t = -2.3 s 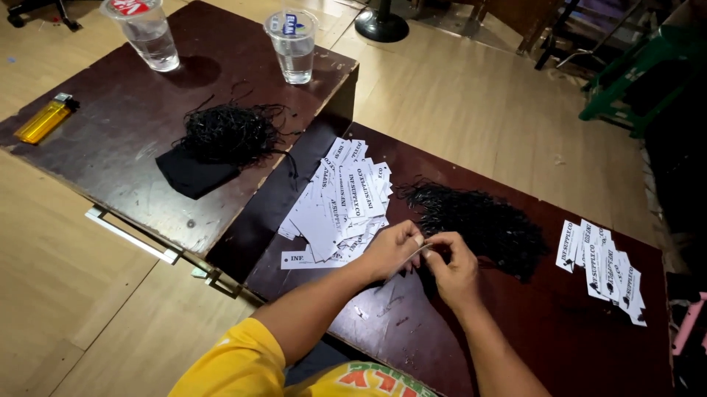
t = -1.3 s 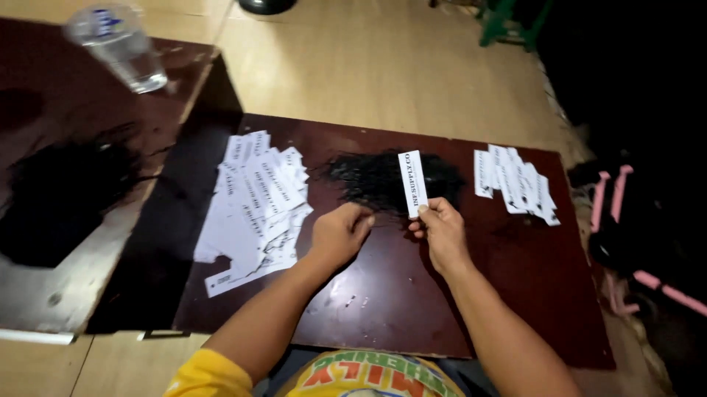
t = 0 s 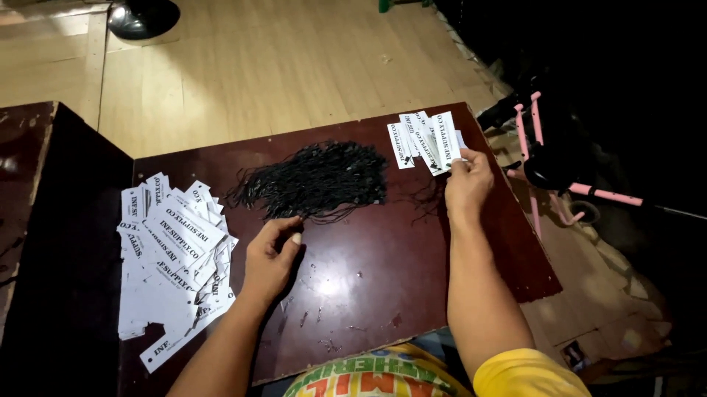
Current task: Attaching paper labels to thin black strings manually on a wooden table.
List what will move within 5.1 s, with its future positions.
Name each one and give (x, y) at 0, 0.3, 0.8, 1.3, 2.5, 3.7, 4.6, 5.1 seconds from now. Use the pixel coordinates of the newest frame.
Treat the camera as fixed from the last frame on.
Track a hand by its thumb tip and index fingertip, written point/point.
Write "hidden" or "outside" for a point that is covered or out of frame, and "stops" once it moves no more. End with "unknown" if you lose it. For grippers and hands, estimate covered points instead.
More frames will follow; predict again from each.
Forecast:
thin black string: hidden hidden hidden hidden (384, 194) (357, 204) (374, 188) (334, 234)
left hand: (297, 236)/(298, 219) (298, 237)/(300, 221) (298, 237)/(299, 221) (300, 235)/(300, 220) (300, 235)/(302, 221) (358, 211)/(355, 184) (331, 187)/(330, 184) (335, 230)/(330, 234)
right hand: (460, 164)/(461, 154) (469, 161)/(469, 155) (404, 171)/(403, 166) (374, 196)/(367, 192) (389, 193)/(391, 193) (364, 204)/(358, 199) (405, 179)/(401, 173) (336, 240)/(320, 216)

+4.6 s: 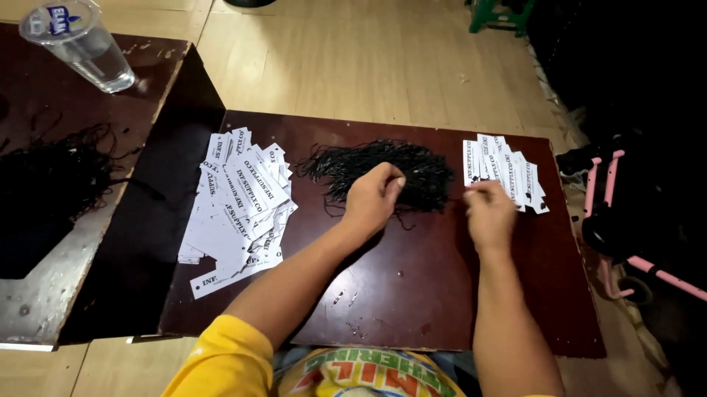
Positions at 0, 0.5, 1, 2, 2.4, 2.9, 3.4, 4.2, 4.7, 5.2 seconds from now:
white printed paper label: hidden hidden hidden hidden hidden hidden hidden (241, 177) (287, 201) (311, 208)
thin black string: (440, 195) (391, 226) (394, 220) (385, 233) (372, 241) (319, 236) (298, 236) (314, 219) (316, 212) (324, 209)
left hand: (401, 182)/(401, 179) (395, 222)/(388, 225) (386, 219)/(383, 219) (386, 222)/(391, 203) (368, 210)/(364, 192) (262, 196)/(231, 195) (245, 195)/(220, 194) (247, 192)/(233, 171) (291, 211)/(297, 181) (310, 216)/(317, 196)
right hand: (472, 195)/(470, 189) (391, 233)/(382, 206) (404, 223)/(400, 224) (383, 236)/(384, 226) (376, 229)/(375, 232) (317, 226)/(318, 230) (295, 221)/(294, 226) (315, 204)/(313, 208) (319, 198)/(317, 200) (326, 194)/(326, 195)

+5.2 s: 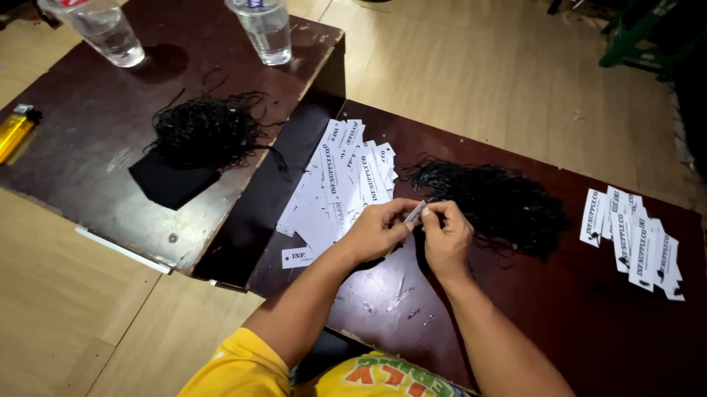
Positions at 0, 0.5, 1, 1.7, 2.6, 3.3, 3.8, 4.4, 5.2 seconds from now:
white printed paper label: (410, 219) (390, 246) (388, 247) (388, 246) (433, 177) (517, 197) (693, 266) (657, 256) (657, 256)
thin black string: (421, 224) (409, 226) (409, 229) (406, 224) (432, 217) (514, 247) (640, 302) (620, 298) hidden
left hand: (409, 228)/(420, 209) (407, 215)/(408, 217) (408, 216)/(408, 220) (400, 207)/(401, 215) (343, 171)/(339, 180) (433, 244)/(438, 229) (464, 253)/(465, 241) (460, 247)/(460, 236) (486, 264)/(493, 252)
right hand: (427, 210)/(428, 210) (410, 220)/(409, 218) (409, 224)/(411, 221) (401, 232)/(404, 226) (441, 203)/(443, 206) (523, 229)/(520, 232) (674, 299)/(681, 297) (660, 293)/(671, 293) (515, 271)/(515, 262)

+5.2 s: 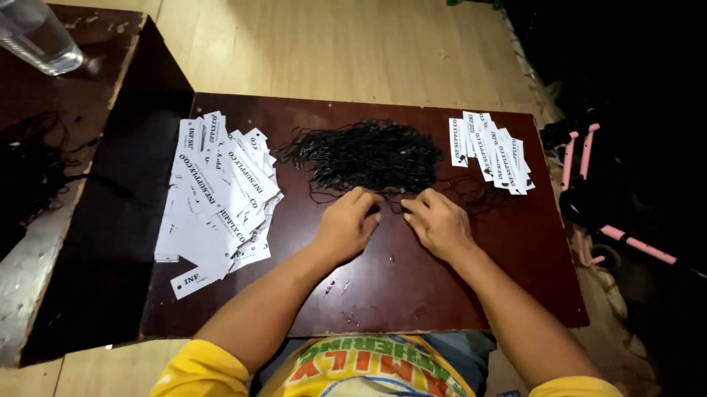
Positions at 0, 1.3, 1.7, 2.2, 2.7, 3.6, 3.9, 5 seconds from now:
thin black string: (392, 203) (397, 188) (380, 202) (354, 214) (359, 209) (358, 208) (359, 213) (359, 215)
left hand: (380, 215)/(382, 203) (345, 176)/(344, 175) (367, 203)/(368, 180) (358, 201)/(364, 182) (359, 202)/(358, 205) (353, 198)/(350, 198) (276, 164)/(245, 156) (245, 184)/(222, 183)
right hand: (407, 213)/(405, 204) (447, 190)/(445, 186) (395, 216)/(390, 203) (355, 216)/(356, 218) (364, 205)/(365, 210) stops

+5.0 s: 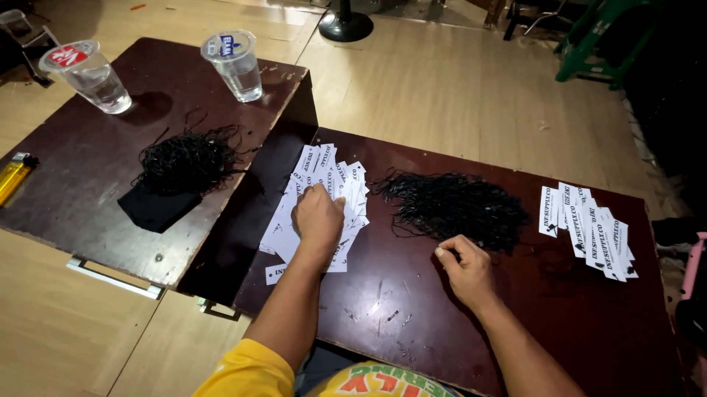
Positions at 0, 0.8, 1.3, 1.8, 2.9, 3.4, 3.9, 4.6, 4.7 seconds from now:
white printed paper label: hidden hidden hidden hidden hidden hidden (314, 178) (346, 186) (352, 182)
thin black string: (436, 253) (414, 266) (409, 248) (407, 238) stops
left hand: (341, 203)/(324, 199) (337, 199)/(314, 192) (335, 202)/(310, 192) (325, 200)/(312, 194) (323, 196)/(306, 194) (318, 192)/(301, 178) (320, 181)/(314, 190) (348, 206)/(352, 182) (353, 199)/(350, 180)
right hand: (441, 248)/(439, 250) (417, 262)/(419, 266) (410, 246)/(409, 248) (411, 235)/(410, 236) stops

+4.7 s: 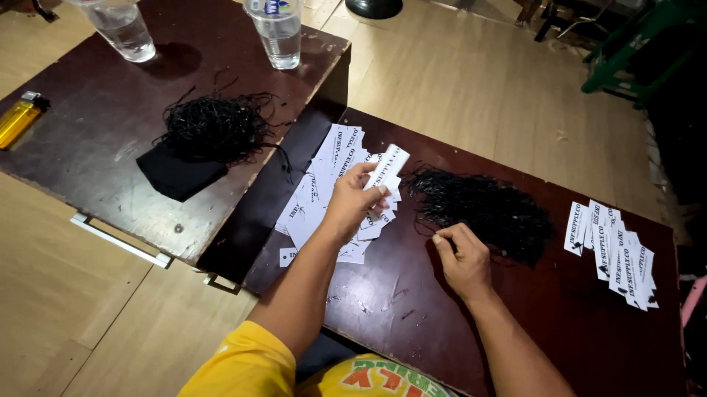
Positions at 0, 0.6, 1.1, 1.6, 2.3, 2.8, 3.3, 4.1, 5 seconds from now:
white printed paper label: (386, 172) (401, 216) (424, 222) (458, 221) (453, 251) (452, 258) (452, 260) (458, 269) (448, 262)
thin black string: (433, 238) (438, 237) (443, 242) (464, 247) (475, 249) (473, 248) (473, 249) (466, 248) (465, 249)
left hand: (384, 190)/(382, 169) (397, 197)/(394, 200) (419, 203)/(414, 207) (458, 205)/(456, 197) (461, 235)/(473, 226) (462, 244)/(475, 234) (466, 245)/(476, 234) (461, 240)/(464, 242) (466, 244)/(465, 246)
right hand: (438, 236)/(437, 238) (442, 233)/(443, 235) (446, 235)/(443, 233) (469, 240)/(467, 241) (482, 243)/(477, 245) (478, 243)/(478, 244) (478, 244)/(477, 247) stops

